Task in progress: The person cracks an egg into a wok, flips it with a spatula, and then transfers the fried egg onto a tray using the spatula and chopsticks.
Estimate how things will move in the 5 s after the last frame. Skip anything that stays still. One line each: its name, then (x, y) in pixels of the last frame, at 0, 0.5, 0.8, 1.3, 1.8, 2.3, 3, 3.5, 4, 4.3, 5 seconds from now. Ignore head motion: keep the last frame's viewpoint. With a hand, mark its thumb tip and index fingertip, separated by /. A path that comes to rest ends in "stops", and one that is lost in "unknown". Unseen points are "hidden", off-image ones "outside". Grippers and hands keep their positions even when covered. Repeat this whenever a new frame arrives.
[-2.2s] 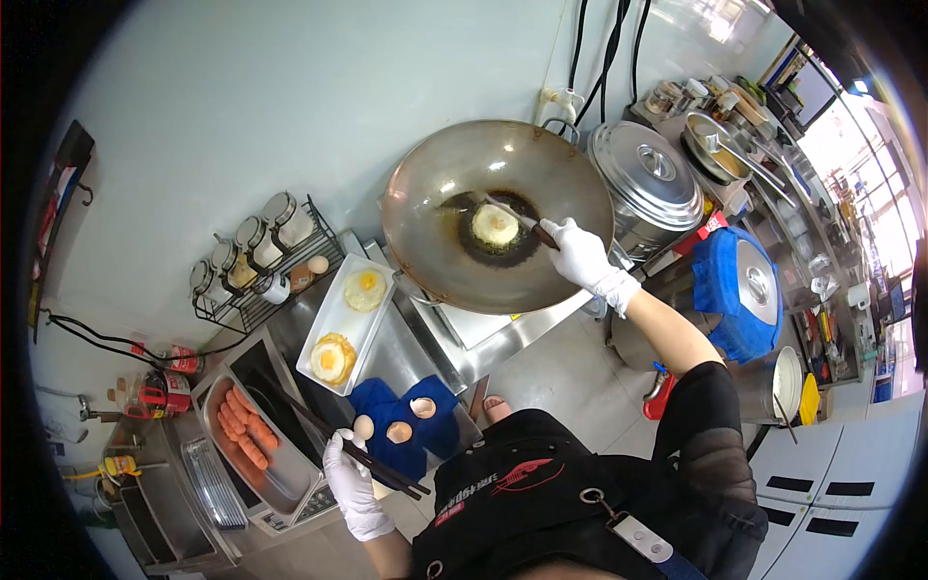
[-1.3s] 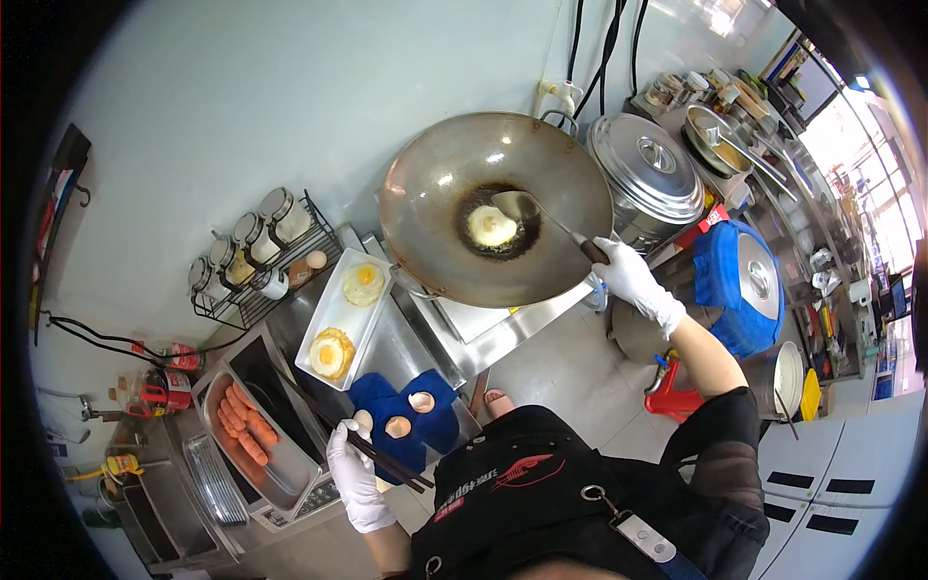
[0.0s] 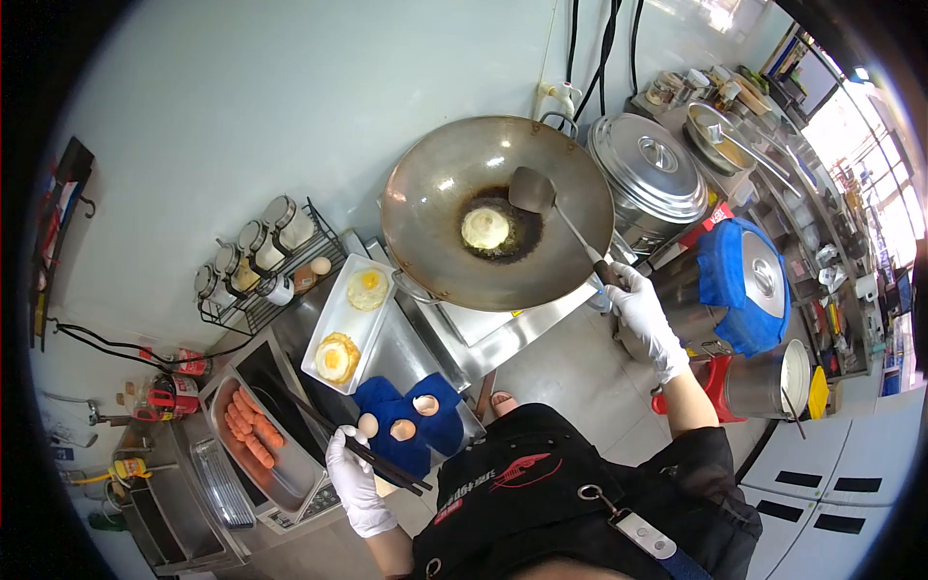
metal spatula with wooden handle: (567, 222) (576, 231) (574, 239) (578, 246) (572, 242) (569, 219) (575, 236) (566, 230) (560, 228) (561, 224) (537, 217)
right hand: (606, 290)/(612, 268) (611, 306)/(617, 288) (601, 319)/(606, 301) (603, 325)/(610, 307) (603, 313)/(605, 300) (610, 286)/(615, 262) (628, 289)/(632, 266) (629, 267)/(624, 248) (625, 260)/(616, 239) (626, 252)/(615, 236) (606, 231)/(593, 221)

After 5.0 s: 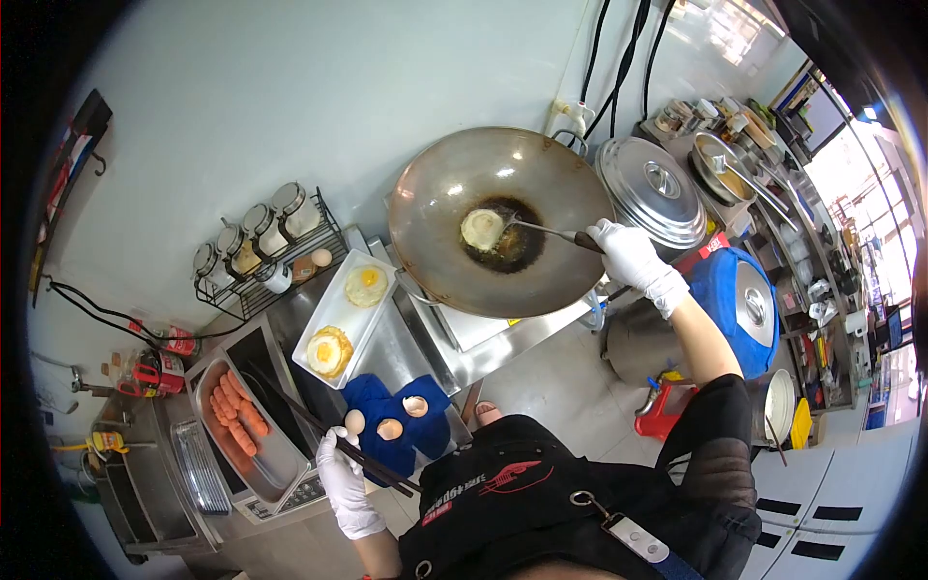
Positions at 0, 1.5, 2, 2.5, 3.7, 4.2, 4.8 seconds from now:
metal spatula with wooden handle: (544, 229) (490, 192) (471, 183) (436, 184) (429, 183) (416, 183) (413, 183)
fried egg: (481, 228) (443, 204) (440, 205) (431, 206) stops
right hand: (610, 249)/(598, 239) (555, 189)/(539, 180) (513, 167)/(509, 162) (469, 157)/(465, 150) (434, 145)/(435, 140) (418, 145)/(417, 141) (411, 146)/(409, 142)

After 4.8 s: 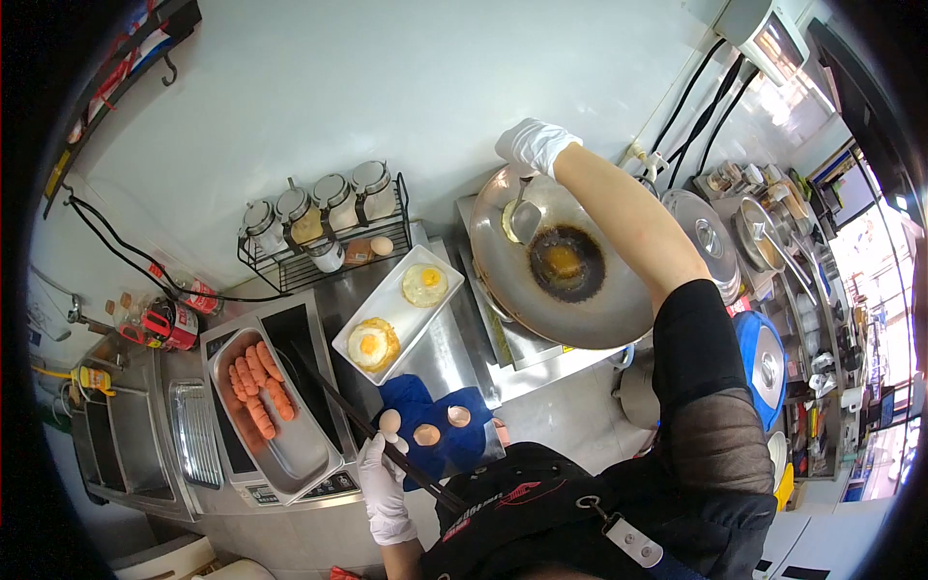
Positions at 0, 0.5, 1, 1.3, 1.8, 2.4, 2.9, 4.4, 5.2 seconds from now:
metal spatula with wooden handle: (519, 199) (519, 199) (526, 198) (537, 193) (551, 188) (583, 171) (565, 201) (515, 209) (516, 209)
long dark chopsticks: (380, 442) (379, 441) (435, 407) (556, 339) (561, 278) (555, 265) (551, 289) (546, 323) (550, 310)
fried egg: (510, 222) (510, 222) (516, 220) (525, 216) (538, 211) (549, 216) (543, 222) (511, 227) (512, 225)
left hand: (377, 435)/(390, 439) (375, 434)/(389, 440) (434, 395)/(448, 407) (557, 322)/(564, 337) (564, 271)/(571, 276) (553, 253)/(559, 259) (549, 277)/(555, 282) (544, 308)/(553, 316) (550, 297)/(556, 303)
right hand: (527, 162)/(523, 157) (527, 165)/(524, 158) (537, 159)/(533, 157) (551, 157)/(544, 155) (569, 160)/(562, 157) (610, 154)/(606, 149) (592, 186)/(592, 181) (502, 175)/(501, 171) (503, 172)/(501, 170)

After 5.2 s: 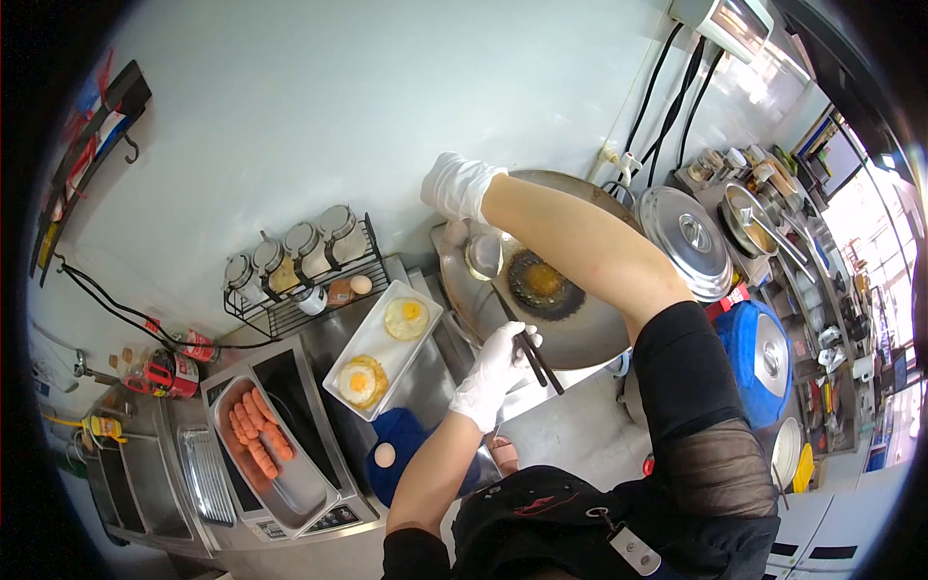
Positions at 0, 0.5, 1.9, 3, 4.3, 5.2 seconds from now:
metal spatula with wooden handle: (476, 239) (505, 209) (483, 239) (479, 235) (551, 221) (621, 255)
long dark chopsticks: (522, 336) (519, 313) (514, 343) (521, 328) (526, 326) (480, 410)
fried egg: (473, 257) (489, 259) (476, 264) (476, 263) (541, 287) (541, 287)
left hand: (521, 324)/(528, 329) (515, 302)/(523, 306) (513, 329)/(522, 336) (519, 314)/(528, 322) (527, 315)/(532, 320) (479, 404)/(486, 419)
right hand: (457, 204)/(455, 202) (513, 173)/(510, 168) (482, 202)/(480, 193) (482, 198)/(481, 188) (608, 224)/(605, 212) (666, 288)/(662, 279)

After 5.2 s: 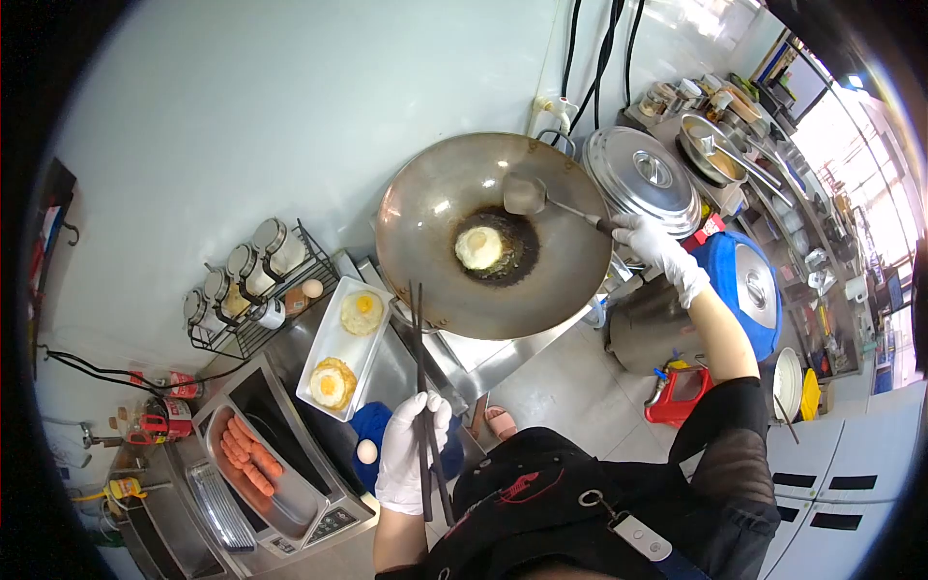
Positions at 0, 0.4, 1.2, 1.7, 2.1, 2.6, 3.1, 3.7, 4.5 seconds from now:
metal spatula with wooden handle: (561, 206) (564, 240) (532, 247) (548, 241) (529, 256) (530, 247) (543, 245) (529, 245) (576, 234)
long dark chopsticks: (423, 400) (408, 417) (393, 442) (397, 443) (395, 442) (393, 444) (393, 448) (389, 451) (379, 459)
left hand: (421, 394)/(431, 409) (405, 410)/(416, 424) (387, 433)/(398, 447) (392, 436)/(404, 448) (390, 434)/(402, 447) (387, 436)/(397, 449) (387, 443)/(399, 452) (383, 443)/(394, 453) (371, 450)/(385, 460)
right hand: (617, 233)/(612, 224) (600, 259)/(592, 261) (572, 270)/(563, 272) (578, 271)/(574, 260) (561, 277)/(553, 281) (568, 274)/(560, 269) (570, 273)/(566, 265) (567, 271)/(555, 270) (637, 280)/(634, 255)

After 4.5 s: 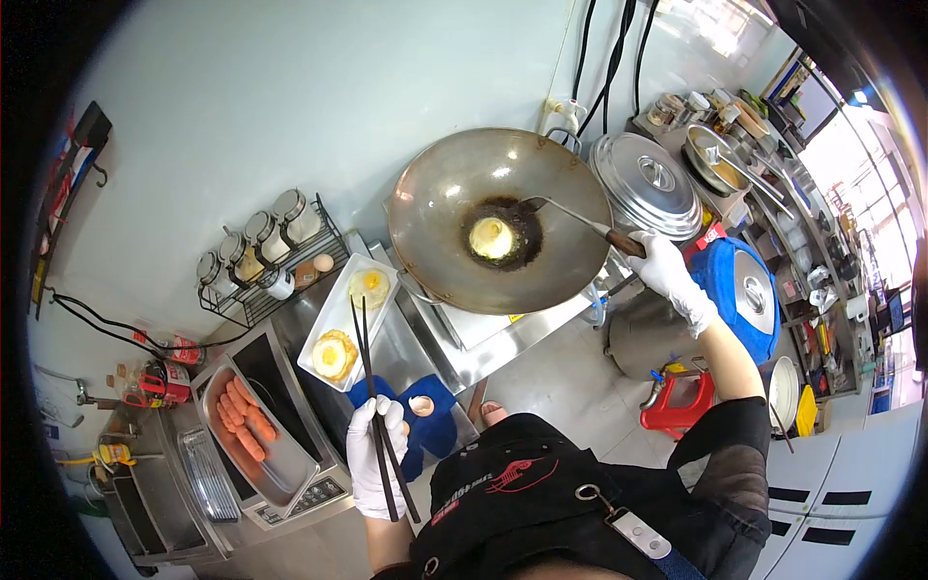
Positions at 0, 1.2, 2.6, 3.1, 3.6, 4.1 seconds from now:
metal spatula with wooden handle: (576, 216) (565, 244) (525, 209) (472, 178) (456, 173) (456, 173)
long dark chopsticks: (374, 409) (366, 410) (349, 420) (339, 425) (331, 422) (332, 420)
fried egg: (490, 238) (490, 238) (465, 229) (418, 206) stops
left hand: (368, 400)/(380, 411) (356, 401)/(368, 410) (340, 412)/(351, 422) (331, 419)/(340, 425) stops
right hand: (631, 261)/(629, 238) (630, 268)/(620, 247) (590, 214)/(575, 196) (535, 167)/(519, 152) (515, 150)/(500, 142) (514, 149)/(499, 141)

